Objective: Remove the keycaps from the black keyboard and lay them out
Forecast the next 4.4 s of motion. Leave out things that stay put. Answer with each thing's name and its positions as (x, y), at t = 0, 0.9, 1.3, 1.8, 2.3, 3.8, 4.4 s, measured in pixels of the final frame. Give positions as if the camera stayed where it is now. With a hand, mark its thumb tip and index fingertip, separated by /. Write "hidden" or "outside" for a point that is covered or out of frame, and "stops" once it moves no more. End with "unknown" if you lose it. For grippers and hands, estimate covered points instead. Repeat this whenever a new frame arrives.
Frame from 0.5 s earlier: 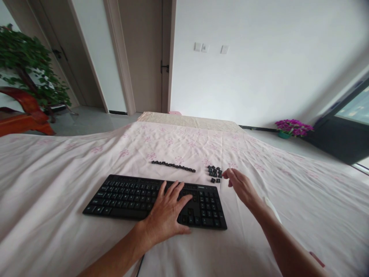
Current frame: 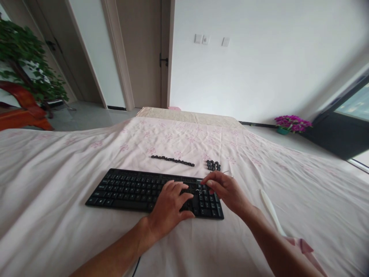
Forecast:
metal wire keycap puller: (203, 187) (205, 201) (206, 208) (216, 225) (188, 194) (224, 177) (221, 171)
black keycap: hidden hidden hidden hidden (183, 189) (217, 179) (216, 178)
left hand: (197, 218)/(194, 197) (194, 212)/(192, 208) (192, 209)/(191, 208) (191, 202)/(190, 201) (184, 190)/(181, 173) (182, 195)/(189, 190) (181, 196)/(190, 193)
right hand: (207, 180)/(205, 184) (187, 212)/(188, 220) (196, 206)/(193, 217) (197, 217)/(190, 214) (187, 191)/(183, 188) (220, 177)/(219, 178) (217, 170)/(217, 173)

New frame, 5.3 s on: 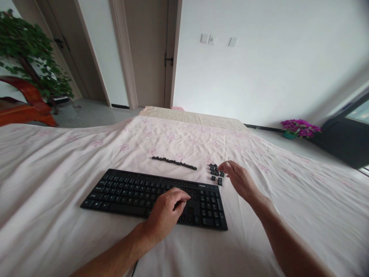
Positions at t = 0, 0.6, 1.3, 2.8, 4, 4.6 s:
metal wire keycap puller: (225, 172) (200, 206) (204, 226) (231, 181) (227, 175) (226, 176)
black keycap: hidden hidden hidden (221, 178) (225, 186) (225, 186)
left hand: (183, 203)/(192, 201) (185, 208)/(192, 204) (197, 227)/(198, 220) (178, 193)/(184, 190) (168, 185)/(169, 181) (168, 185)/(169, 181)
right hand: (226, 164)/(220, 171) (202, 197)/(198, 206) (198, 218)/(196, 226) (226, 179)/(223, 178) (225, 176)/(222, 176) (223, 174)/(222, 176)

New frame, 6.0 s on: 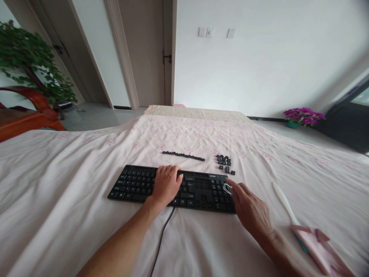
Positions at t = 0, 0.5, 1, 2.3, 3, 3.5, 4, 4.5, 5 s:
metal wire keycap puller: (228, 189) (228, 188) (230, 189) (230, 182) (237, 161) (225, 171) (225, 172) (234, 173) (230, 175)
left hand: (181, 175)/(181, 172) (181, 175)/(181, 172) (181, 174)/(181, 172) (133, 170)/(137, 163) (189, 173)/(192, 170) (210, 182)/(211, 177) (212, 184)/(211, 181) (215, 184)/(213, 179) (210, 174)/(208, 173)
right hand: (232, 191)/(227, 180) (232, 190)/(228, 180) (235, 190)/(230, 179) (231, 184)/(227, 180) (228, 162)/(223, 163) (219, 170)/(214, 176) (219, 171)/(214, 181) (225, 173)/(219, 181) (227, 173)/(219, 170)

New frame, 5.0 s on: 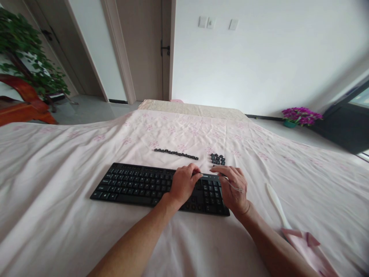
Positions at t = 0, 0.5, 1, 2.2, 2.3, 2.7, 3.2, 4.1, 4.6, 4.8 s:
metal wire keycap puller: (223, 177) (203, 177) (238, 156) (245, 155) (243, 156) (229, 162) (214, 177) (238, 190) (219, 174) (213, 182)
black keycap: (197, 174) (197, 173) (231, 156) (236, 157) stops
left hand: (202, 174)/(200, 173) (199, 176)/(199, 166) (199, 179)/(204, 169) (199, 178)/(205, 176) (200, 178)/(205, 176) (206, 183)/(209, 178) (209, 185)/(210, 180) (214, 183)/(211, 183) (207, 179)/(207, 176) (208, 178)/(207, 175)
right hand: (219, 174)/(211, 171) (203, 175)/(199, 172) (234, 156)/(232, 156) (241, 152)/(240, 154) (246, 146)/(236, 152) (221, 164)/(217, 166) (216, 171)/(210, 176) (224, 185)/(217, 190) (222, 170)/(213, 166) (212, 177)/(205, 175)

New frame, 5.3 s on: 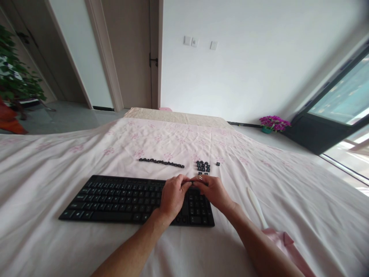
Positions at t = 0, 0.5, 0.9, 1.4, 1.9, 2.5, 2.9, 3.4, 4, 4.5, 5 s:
metal wire keycap puller: (201, 179) hidden hidden hidden (203, 183) (206, 184) (215, 192) (224, 205) (201, 182) (235, 161) (235, 161)
black keycap: (192, 182) (213, 171) (224, 165) stops
black keycap: hidden hidden hidden hidden hidden hidden hidden (193, 189) (194, 185) (229, 163) (228, 166)
left hand: (190, 182)/(190, 181) (189, 186)/(193, 186) (189, 186)/(194, 186) (189, 187)/(193, 186) (191, 191)/(195, 187) (197, 197)/(199, 192) (202, 190)/(200, 191) (199, 188)/(198, 188) (194, 187)/(193, 173) (193, 189)/(198, 180) (191, 187)/(198, 180)

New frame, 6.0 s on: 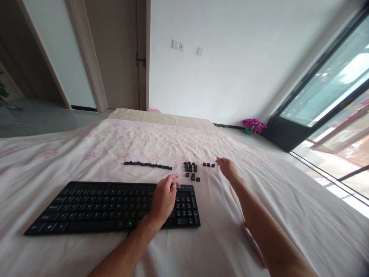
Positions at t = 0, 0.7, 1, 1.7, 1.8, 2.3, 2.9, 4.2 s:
metal wire keycap puller: (219, 160) (200, 179) (194, 188) (207, 183) (208, 183) (203, 184) (198, 184) (206, 187)
left hand: (173, 185)/(180, 177) (182, 192)/(188, 186) (187, 198)/(192, 191) (193, 199)/(191, 193) (193, 199)/(191, 194) (192, 199)/(191, 193) (192, 195)/(188, 196) (191, 193)/(194, 188)
right hand: (218, 159)/(216, 163) (197, 177)/(193, 183) (195, 181)/(192, 191) (201, 182)/(195, 193) (202, 182)/(196, 192) (199, 182)/(194, 192) (193, 184)/(192, 194) (202, 184)/(193, 188)

